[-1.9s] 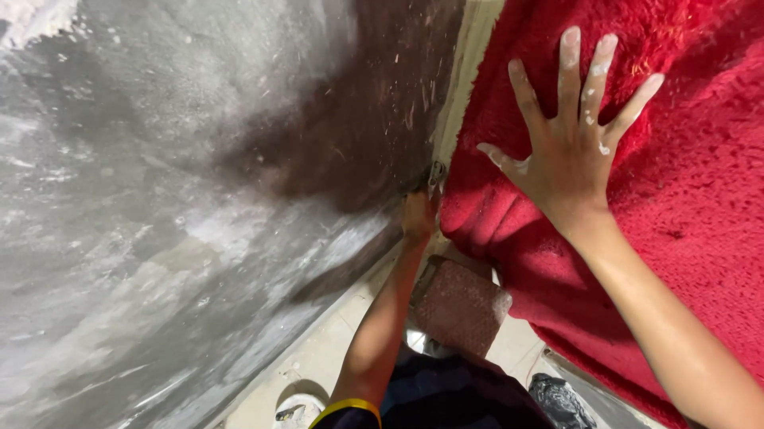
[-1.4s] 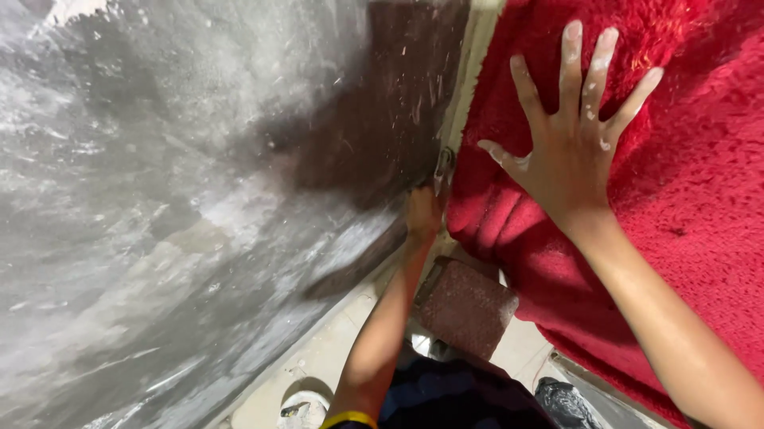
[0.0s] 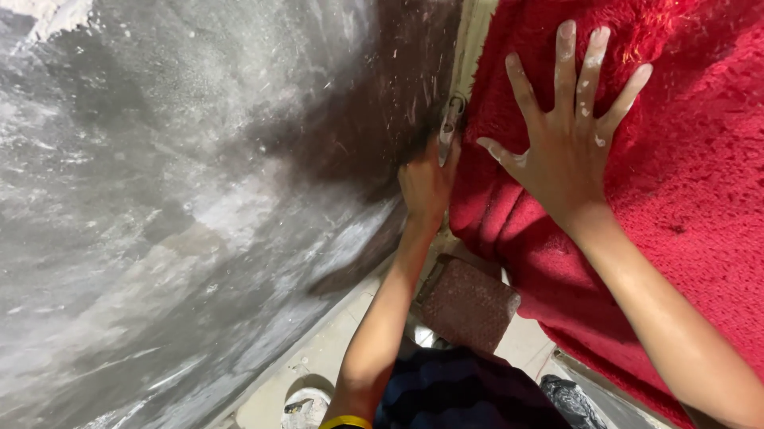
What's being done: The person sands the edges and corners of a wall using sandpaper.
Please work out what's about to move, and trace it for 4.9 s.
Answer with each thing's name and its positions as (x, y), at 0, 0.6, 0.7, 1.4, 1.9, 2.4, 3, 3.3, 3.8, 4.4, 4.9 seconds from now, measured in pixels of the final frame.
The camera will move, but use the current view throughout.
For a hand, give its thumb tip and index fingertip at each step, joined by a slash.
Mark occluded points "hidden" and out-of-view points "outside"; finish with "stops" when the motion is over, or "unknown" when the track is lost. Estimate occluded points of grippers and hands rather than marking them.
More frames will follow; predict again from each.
folded sandpaper: (450, 122) (437, 170) (434, 173) (433, 183) (431, 179) (432, 181) (435, 175) (439, 171) (431, 185) (434, 190) (426, 194)
left hand: (455, 143)/(437, 130) (441, 174)/(430, 170) (441, 178)/(427, 174) (434, 192)/(426, 188) (432, 188)/(422, 179) (435, 189)/(426, 182) (437, 186)/(424, 173) (443, 180)/(432, 168) (432, 188)/(423, 178) (435, 198)/(427, 190) (429, 202)/(418, 194)

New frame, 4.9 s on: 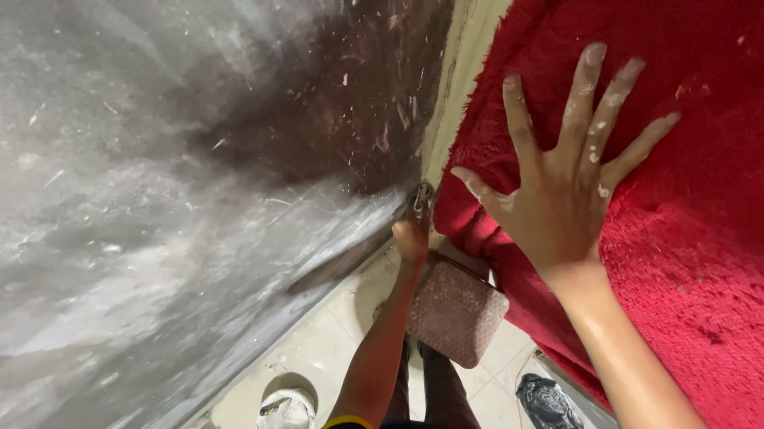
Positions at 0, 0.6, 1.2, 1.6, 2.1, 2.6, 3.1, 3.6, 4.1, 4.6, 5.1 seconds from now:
folded sandpaper: (421, 198) (421, 198) (428, 190) (433, 185) (435, 177) (435, 171) (447, 151) (449, 160) (448, 149) (446, 148) (454, 141)
left hand: (424, 207)/(413, 197) (424, 202)/(414, 192) (430, 196)/(419, 185) (438, 188)/(425, 173) (437, 189)/(425, 173) (438, 189)/(425, 171) (450, 178)/(433, 168) (455, 171)/(438, 154) (456, 166)/(435, 143) stops
right hand: (456, 183)/(514, 86) (453, 189)/(511, 82) (453, 180)/(509, 75) (455, 181)/(507, 73) (464, 173)/(511, 75) (463, 176)/(514, 83) (464, 174)/(520, 81) (463, 173)/(518, 78) (464, 171)/(516, 80) (474, 166)/(518, 81) (492, 156)/(518, 86)

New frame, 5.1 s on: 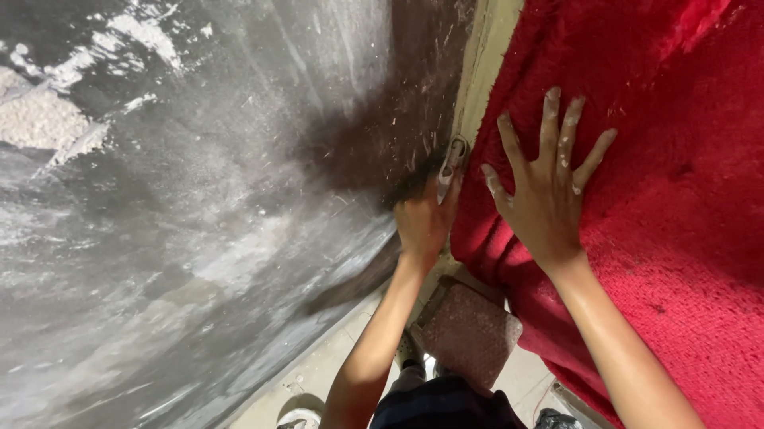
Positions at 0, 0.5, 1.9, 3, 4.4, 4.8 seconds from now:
folded sandpaper: (452, 161) (450, 169) (452, 163) (449, 167) (441, 190) (440, 200)
left hand: (456, 179)/(439, 161) (453, 181)/(440, 169) (461, 173)/(442, 176) (456, 180)/(438, 179) (445, 196)/(432, 188) (444, 203)/(432, 195)

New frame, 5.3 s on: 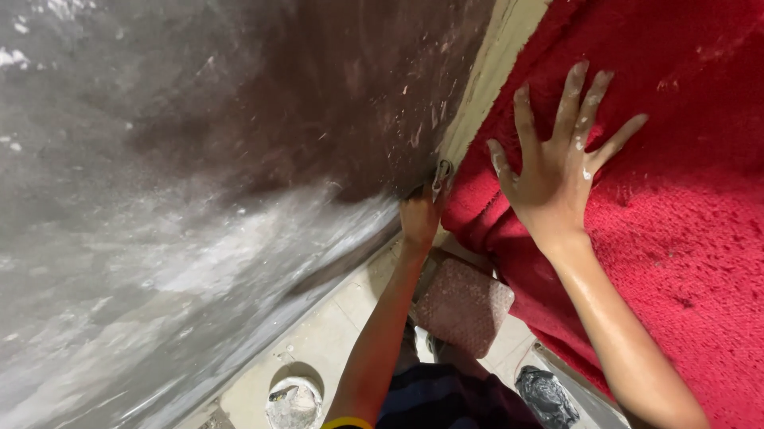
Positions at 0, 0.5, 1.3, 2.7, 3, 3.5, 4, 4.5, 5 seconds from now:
folded sandpaper: (441, 178) (439, 184) (426, 198) (419, 206) (421, 201) (419, 205) (414, 204) (420, 200) (426, 196)
left hand: (444, 182)/(434, 175) (442, 189)/(432, 177) (431, 199)/(422, 187) (423, 205)/(413, 201) (425, 205)/(415, 197) (421, 207)/(412, 200) (417, 205)/(408, 197) (423, 201)/(413, 193) (431, 196)/(419, 190)
right hand: (491, 146)/(522, 93) (488, 146)/(518, 98) (482, 151)/(515, 111) (481, 146)/(525, 82) (486, 147)/(530, 77) (489, 138)/(543, 67) (496, 134)/(557, 57) (490, 130)/(551, 52) (487, 131)/(534, 59)

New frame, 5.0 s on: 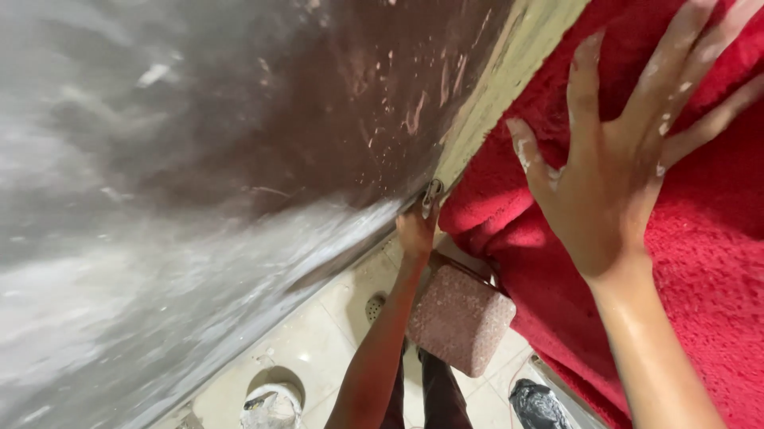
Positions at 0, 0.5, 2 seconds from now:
folded sandpaper: (431, 195) (446, 174) (469, 149)
left hand: (437, 196)/(424, 188) (450, 180)/(438, 166) (478, 160)/(462, 145)

